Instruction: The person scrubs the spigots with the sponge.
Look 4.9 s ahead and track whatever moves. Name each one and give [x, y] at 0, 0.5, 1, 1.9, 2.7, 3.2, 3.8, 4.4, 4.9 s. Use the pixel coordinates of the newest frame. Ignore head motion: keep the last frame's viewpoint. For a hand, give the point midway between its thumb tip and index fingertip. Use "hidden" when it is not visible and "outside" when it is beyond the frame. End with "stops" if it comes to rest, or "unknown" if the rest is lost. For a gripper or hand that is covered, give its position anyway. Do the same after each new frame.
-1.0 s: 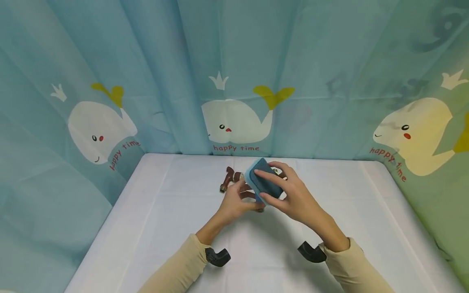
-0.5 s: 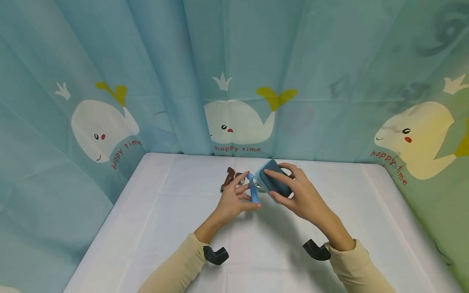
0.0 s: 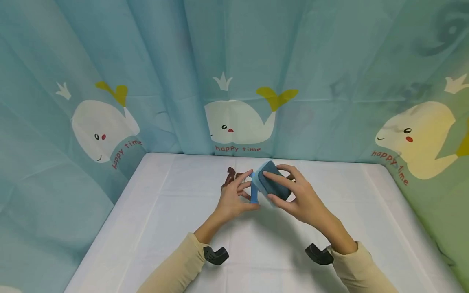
blue sponge: [271, 181] [283, 179] [275, 180] [280, 181] [275, 181] [279, 175] [280, 175] [273, 183] [273, 174]

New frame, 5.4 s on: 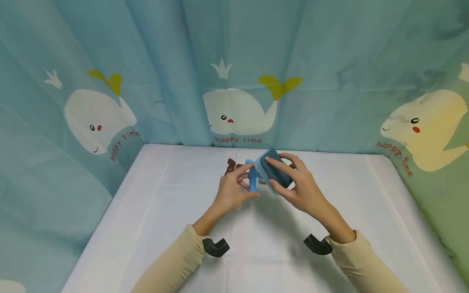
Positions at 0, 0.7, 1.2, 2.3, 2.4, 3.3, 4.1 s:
blue sponge: [273, 169] [282, 165] [280, 165] [278, 166] [283, 164] [282, 163] [279, 161]

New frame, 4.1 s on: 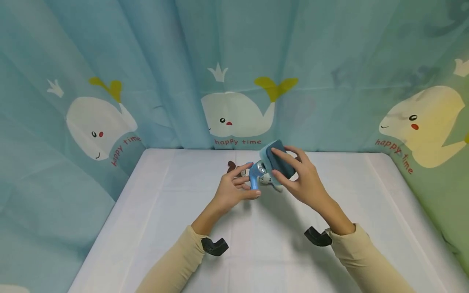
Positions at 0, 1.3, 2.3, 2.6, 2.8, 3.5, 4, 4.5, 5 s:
blue spigot: [255, 173] [264, 180] [296, 176] [311, 171] [316, 171] [316, 170] [317, 175] stops
white spigot: [273, 183] [273, 183] [273, 183] [273, 183] [273, 183] [273, 183] [273, 183] [280, 167] [283, 174]
blue sponge: [277, 162] [277, 178] [362, 181] [373, 184] [374, 185] [370, 188] [370, 192] [370, 197] [349, 194]
left hand: [257, 179] [259, 182] [293, 183] [310, 178] [315, 177] [317, 175] [315, 178] [285, 182] [284, 172]
right hand: [272, 166] [277, 175] [362, 174] [376, 177] [376, 178] [372, 181] [372, 185] [369, 190] [346, 187]

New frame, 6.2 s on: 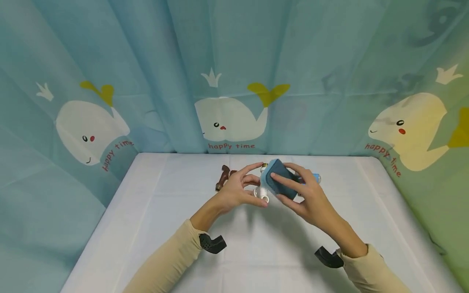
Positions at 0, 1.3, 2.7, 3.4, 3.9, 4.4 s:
white spigot: [262, 192] [251, 189] [256, 176] [249, 173] [255, 181] [254, 194]
blue sponge: [278, 180] [268, 173] [270, 174] [272, 180] [269, 174] [276, 169]
left hand: [265, 182] [259, 182] [254, 176] [248, 174] [252, 177] [257, 192]
right hand: [271, 191] [266, 180] [268, 180] [266, 182] [269, 176] [273, 170]

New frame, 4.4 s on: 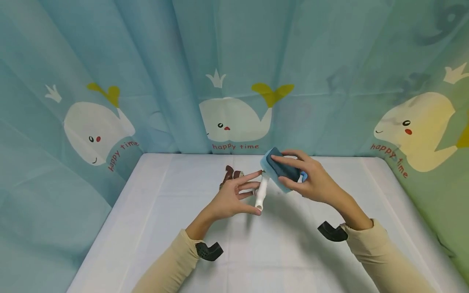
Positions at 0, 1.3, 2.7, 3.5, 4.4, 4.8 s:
white spigot: [262, 193] [255, 168] [245, 179] [244, 185] [250, 186] [251, 181]
blue sponge: [280, 169] [269, 185] [292, 193] [295, 196] [269, 185] [267, 184]
left hand: [261, 192] [255, 180] [243, 174] [235, 171] [254, 178] [252, 178]
right hand: [277, 171] [267, 192] [288, 196] [291, 198] [266, 189] [265, 187]

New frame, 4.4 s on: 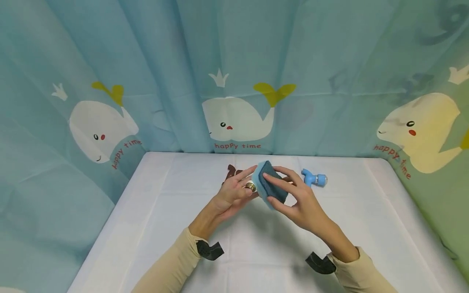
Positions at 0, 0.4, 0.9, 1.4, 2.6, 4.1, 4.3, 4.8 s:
white spigot: [251, 185] [253, 180] [255, 179] [254, 191] [254, 180] [247, 175] [248, 178] [245, 178]
blue sponge: [270, 184] [268, 183] [277, 176] [271, 181] [274, 174] [270, 173] [271, 173] [267, 179]
left hand: [256, 178] [254, 177] [256, 181] [257, 187] [253, 182] [247, 175] [248, 179] [244, 180]
right hand: [268, 188] [266, 187] [269, 185] [265, 191] [272, 173] [264, 176] [263, 174] [260, 179]

